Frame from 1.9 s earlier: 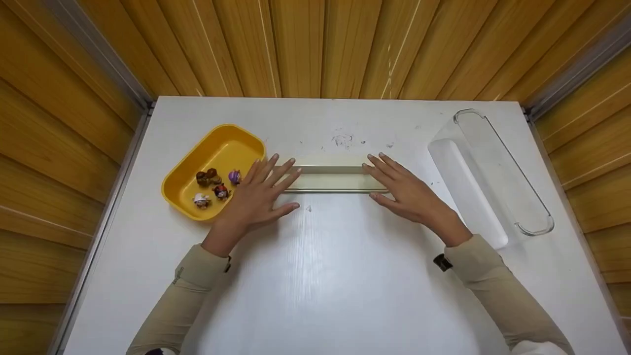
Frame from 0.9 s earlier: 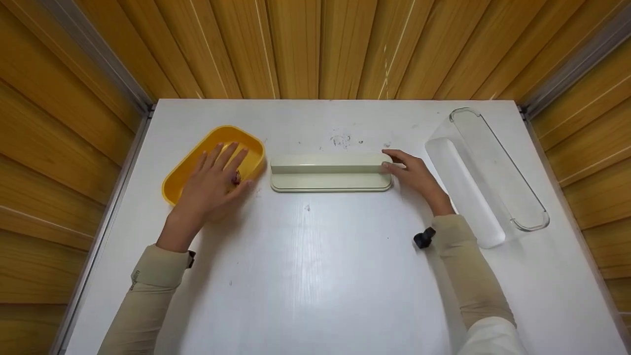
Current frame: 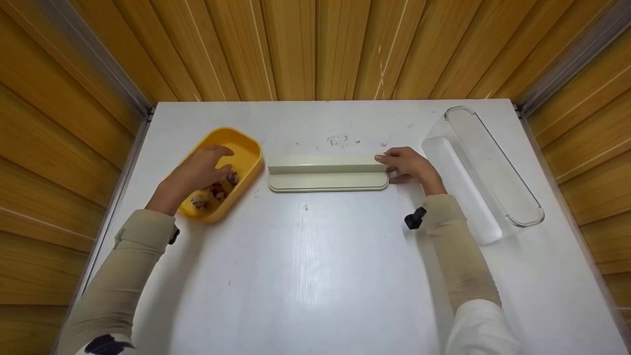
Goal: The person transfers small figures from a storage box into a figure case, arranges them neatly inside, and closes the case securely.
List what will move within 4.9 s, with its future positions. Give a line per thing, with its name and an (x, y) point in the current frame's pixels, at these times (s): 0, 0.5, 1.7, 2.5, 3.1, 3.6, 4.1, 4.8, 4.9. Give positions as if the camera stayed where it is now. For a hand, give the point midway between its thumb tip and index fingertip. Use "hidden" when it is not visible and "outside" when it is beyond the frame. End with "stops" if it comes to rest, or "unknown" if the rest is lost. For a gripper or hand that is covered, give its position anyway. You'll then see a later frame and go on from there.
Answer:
purple-haired small figure: (233, 178) (233, 178) (233, 179) (233, 179) (242, 162) (250, 167) (263, 171) (275, 179) (274, 179)
left hand: (238, 165) (240, 172) (239, 180) (237, 178) (248, 166) (259, 171) (270, 175) (280, 182) (282, 183)

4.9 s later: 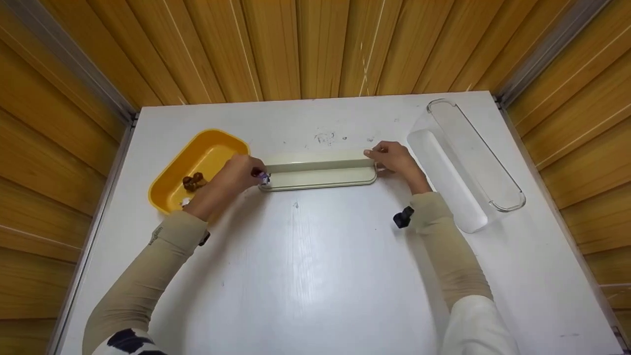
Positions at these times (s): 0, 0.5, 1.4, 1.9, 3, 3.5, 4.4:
left hand: (271, 181) (270, 180) (272, 176) (275, 178) (223, 168) (204, 175) (209, 179)

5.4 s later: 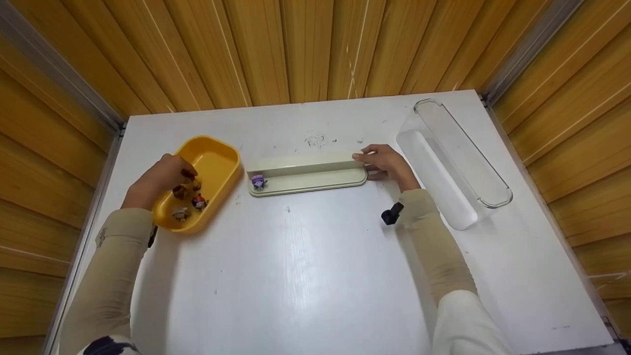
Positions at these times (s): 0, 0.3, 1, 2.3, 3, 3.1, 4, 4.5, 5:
slim brown-haired small figure: (193, 181) (193, 181) (195, 182) (212, 165) (228, 169) (232, 169) (253, 177) (263, 180) (278, 182)
left hand: (200, 182) (199, 182) (201, 183) (216, 168) (235, 171) (239, 172) (261, 181) (270, 185) (284, 184)

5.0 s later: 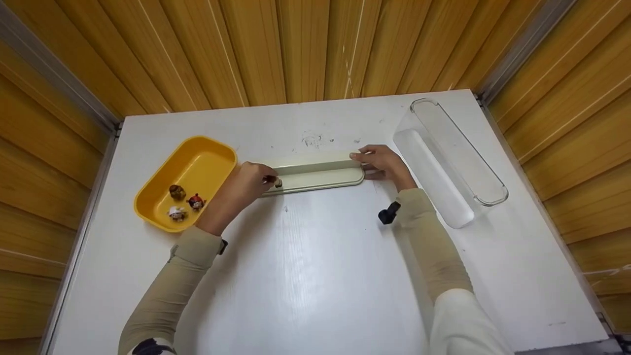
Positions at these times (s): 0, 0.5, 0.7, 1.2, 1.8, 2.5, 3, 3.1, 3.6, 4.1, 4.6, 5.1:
brown and gold small figure: (176, 192) (176, 192) (176, 192) (176, 192) (176, 192) (176, 192) (176, 192) (176, 192) (177, 191) (177, 191) (179, 190) (173, 179)
left hand: (281, 184) (284, 183) (284, 182) (286, 179) (274, 173) (190, 185) (190, 192) (190, 193) (188, 195) (190, 193) (190, 195) (185, 185)

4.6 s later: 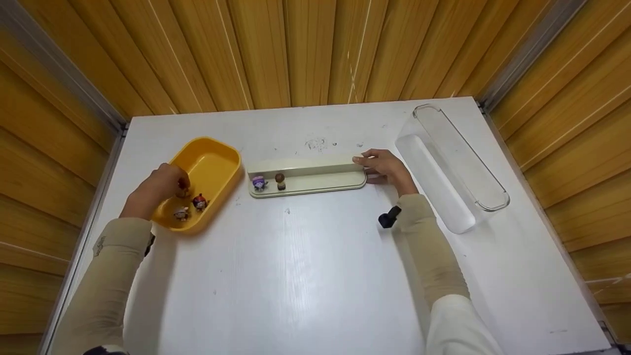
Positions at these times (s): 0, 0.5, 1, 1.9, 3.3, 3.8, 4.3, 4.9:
brown and gold small figure: (183, 189) (178, 178) (193, 175) (223, 177) (255, 179) (266, 180) (276, 178) (292, 178)
left hand: (194, 195) (189, 185) (203, 181) (235, 183) (263, 183) (277, 184) (287, 182) (302, 181)

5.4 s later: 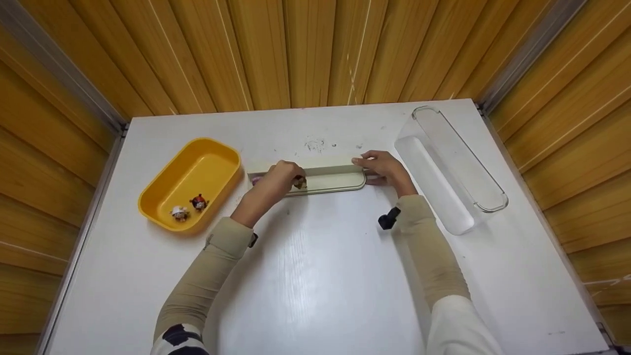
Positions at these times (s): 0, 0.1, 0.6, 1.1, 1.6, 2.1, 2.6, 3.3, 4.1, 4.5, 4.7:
left hand: (311, 185) (308, 184) (309, 185) (305, 184) (306, 182) (309, 180) (285, 168) (209, 190) (208, 207) stops

